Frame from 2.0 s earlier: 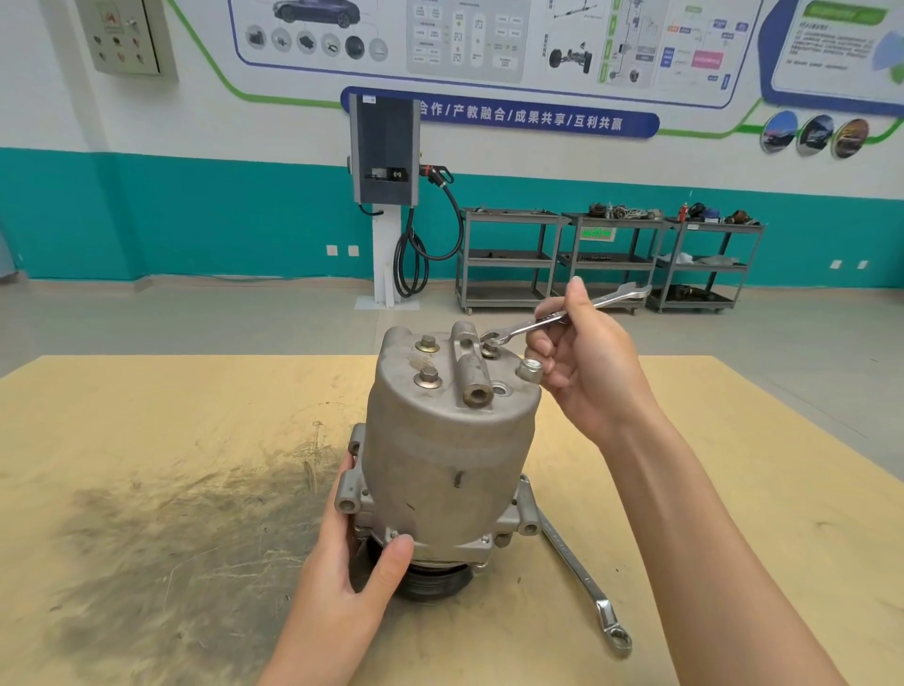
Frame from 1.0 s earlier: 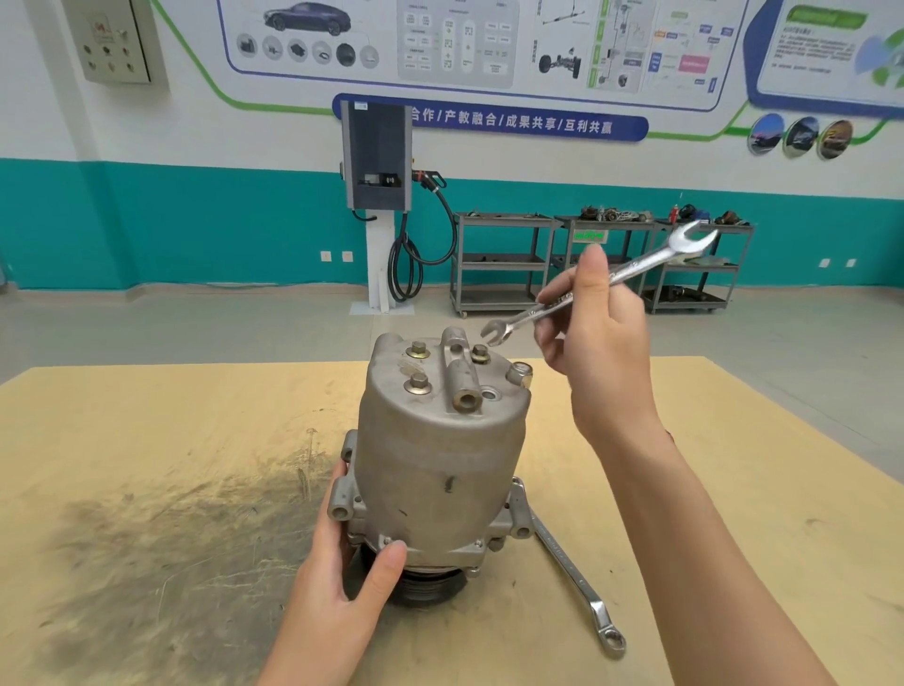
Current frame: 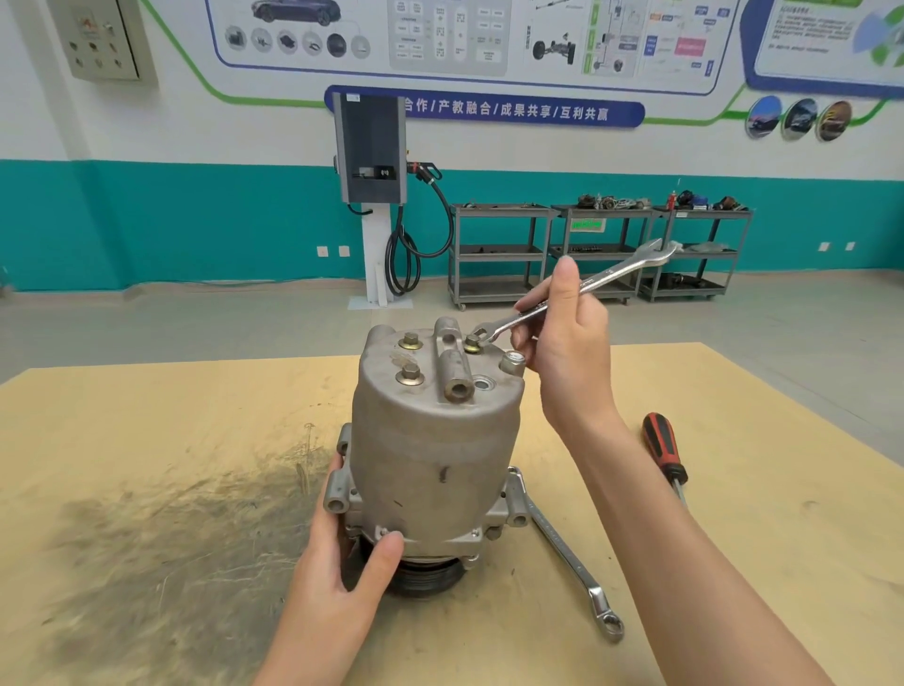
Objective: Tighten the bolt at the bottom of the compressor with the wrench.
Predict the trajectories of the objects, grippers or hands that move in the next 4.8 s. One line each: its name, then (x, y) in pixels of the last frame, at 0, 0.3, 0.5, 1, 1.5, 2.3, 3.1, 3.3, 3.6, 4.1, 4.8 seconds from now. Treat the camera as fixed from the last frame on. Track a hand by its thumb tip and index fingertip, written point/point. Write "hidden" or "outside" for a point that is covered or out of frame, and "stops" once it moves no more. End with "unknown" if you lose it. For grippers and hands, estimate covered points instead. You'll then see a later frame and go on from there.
open-end wrench: (576, 291) (572, 270) (577, 274) (571, 284) (604, 249) (570, 277) (604, 245) (600, 283) (562, 418) (583, 511) (576, 511)
offset ring wrench: (564, 552) (564, 552) (564, 552) (564, 552) (564, 552) (564, 552) (564, 552) (564, 552) (564, 552) (564, 552) (594, 319)
right hand: (564, 261)/(517, 308) (522, 253)/(511, 304) (557, 244)/(510, 302) (544, 252)/(507, 310) (564, 217)/(530, 276) (556, 244)/(514, 301) (582, 214)/(534, 284) (602, 239)/(563, 301) (521, 383)/(562, 434) (559, 465)/(575, 476) (578, 299)/(570, 325)

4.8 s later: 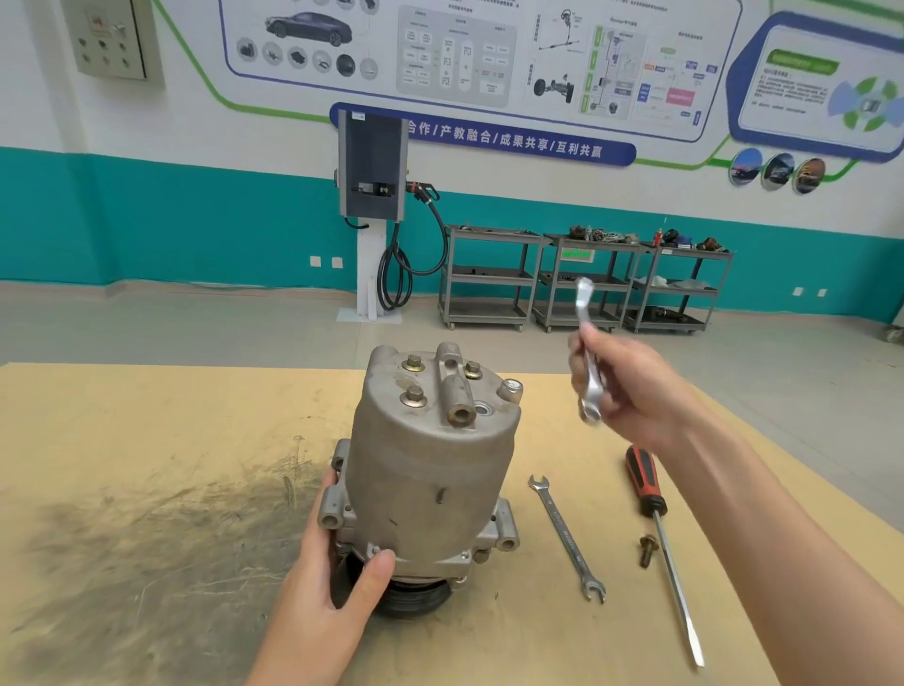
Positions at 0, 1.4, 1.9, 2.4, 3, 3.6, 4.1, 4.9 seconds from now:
offset ring wrench: (589, 354) (590, 364) (540, 324) (486, 326) (485, 431) (551, 317) (525, 313) (532, 438)
left hand: (385, 568)/(329, 458) (387, 558)/(328, 458) (387, 557)/(326, 455) (388, 556)/(335, 456) (385, 556)/(327, 456) (390, 549)/(328, 458) (384, 556)/(330, 456) (388, 564)/(334, 453)
right hand: (572, 332)/(564, 356) (577, 326)/(547, 356) (563, 295)/(536, 318) (489, 290)/(485, 318) (467, 386)/(481, 405) (512, 292)/(512, 332) (536, 287)/(523, 312) (511, 395)/(500, 400)

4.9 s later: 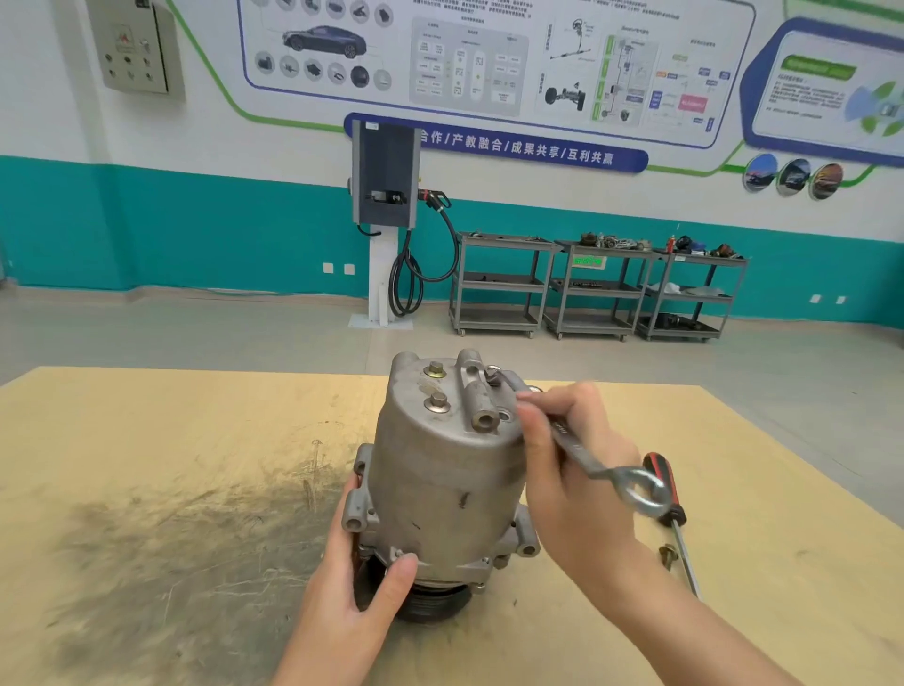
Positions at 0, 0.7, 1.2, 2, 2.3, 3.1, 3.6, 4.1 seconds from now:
offset ring wrench: (569, 441) (580, 322) (526, 329) (580, 364) (609, 428) (452, 375) (608, 280) (572, 335)
right hand: (537, 401)/(524, 405) (594, 294)/(568, 318) (527, 302)/(522, 324) (580, 345)/(563, 363) (590, 385)/(576, 416) (461, 339)/(473, 380) (630, 257)/(614, 273) (592, 296)/(568, 323)

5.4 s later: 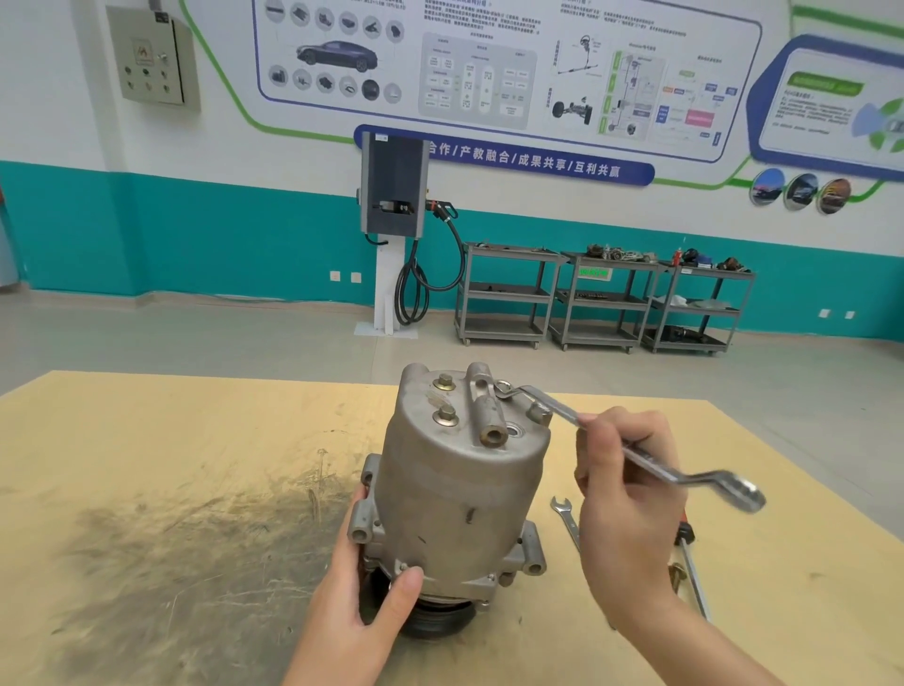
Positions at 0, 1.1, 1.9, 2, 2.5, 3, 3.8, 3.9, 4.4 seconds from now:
offset ring wrench: (619, 444) (710, 407) (679, 553) (675, 521) (576, 421) (554, 407) (577, 439) (578, 432) (602, 414)
hex flange bolt: (677, 576) (677, 576) (654, 539) (652, 536) (511, 440) (493, 435) (509, 424) (509, 424) hidden
left hand: (419, 574)/(363, 471) (427, 602)/(376, 493) (450, 633)/(370, 483) (445, 631)/(368, 482) (443, 617)/(365, 481) (441, 618)/(358, 477) (452, 646)/(353, 502) (449, 635)/(346, 490) (442, 647)/(369, 482)
right hand: (603, 411)/(589, 434) (674, 354)/(667, 414) (660, 543)/(676, 553) (642, 511)/(651, 531) (503, 421)/(517, 416) (491, 415)/(500, 409) (535, 401)/(518, 425) (531, 387)/(506, 398) (551, 382)/(526, 376)

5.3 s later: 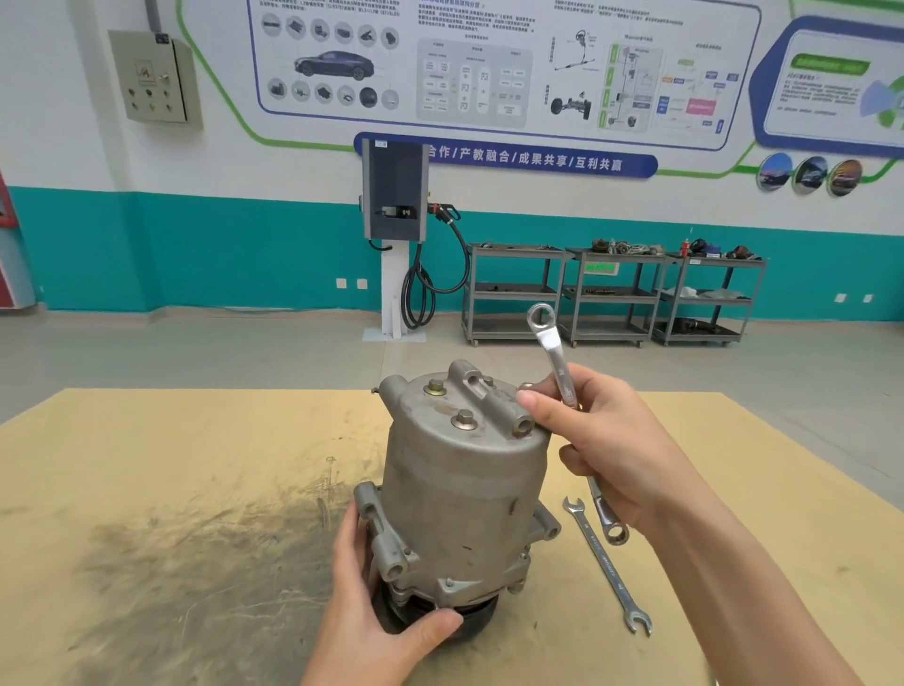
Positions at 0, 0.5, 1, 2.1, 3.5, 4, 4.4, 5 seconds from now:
offset ring wrench: (578, 421) (581, 428) (577, 430) (582, 435) (583, 438) stops
left hand: (457, 642)/(355, 490) (457, 627)/(351, 494) (455, 647)/(358, 491) (460, 635)/(360, 500) (457, 612)/(356, 502) (455, 634)/(370, 494) (454, 629)/(374, 497) (457, 630)/(386, 494)
right hand: (515, 398)/(525, 409) (524, 409)/(505, 407) (517, 406)/(509, 413) (522, 412)/(512, 412) (513, 412)/(522, 416) (516, 407)/(526, 412) (517, 411)/(514, 411) (515, 413)/(514, 418)

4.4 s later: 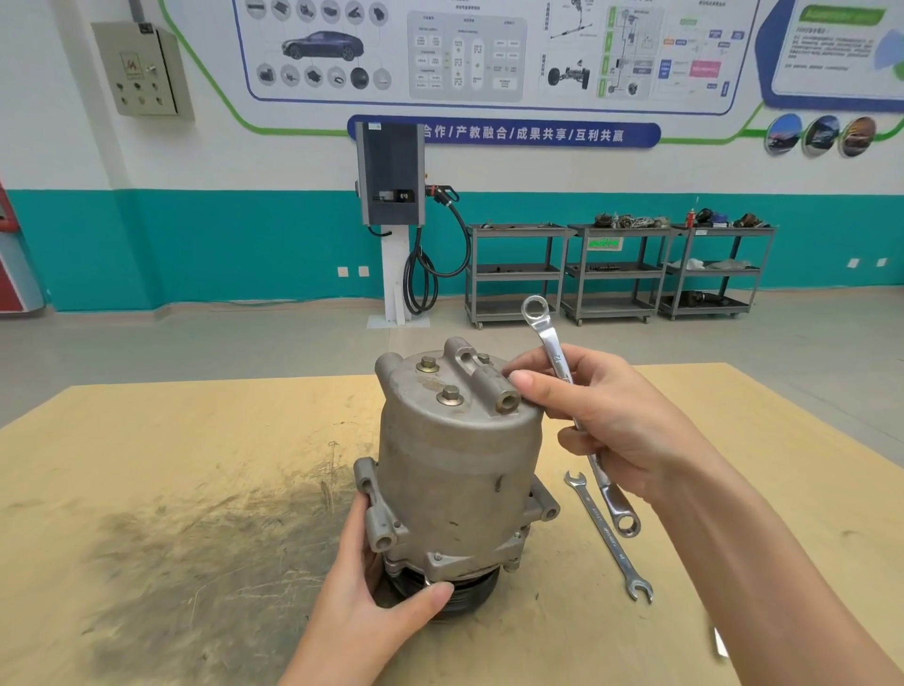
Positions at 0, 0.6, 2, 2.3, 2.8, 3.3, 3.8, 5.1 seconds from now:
offset ring wrench: (581, 414) (580, 413) (594, 318) (616, 319) (603, 338) (616, 359) (615, 445) (518, 437)
left hand: (452, 601)/(372, 477) (456, 602)/(384, 474) (447, 589)/(361, 477) (445, 629)/(377, 485) (449, 609)/(377, 475) (455, 609)/(387, 468) (451, 596)/(391, 487) (448, 599)/(391, 489)
right hand: (508, 384)/(505, 385) (506, 387)/(506, 392) (616, 265)/(589, 301) (674, 268)/(625, 305) (655, 292)/(615, 326) (669, 329)/(619, 354) (619, 380)/(577, 410) (471, 389)/(507, 406)

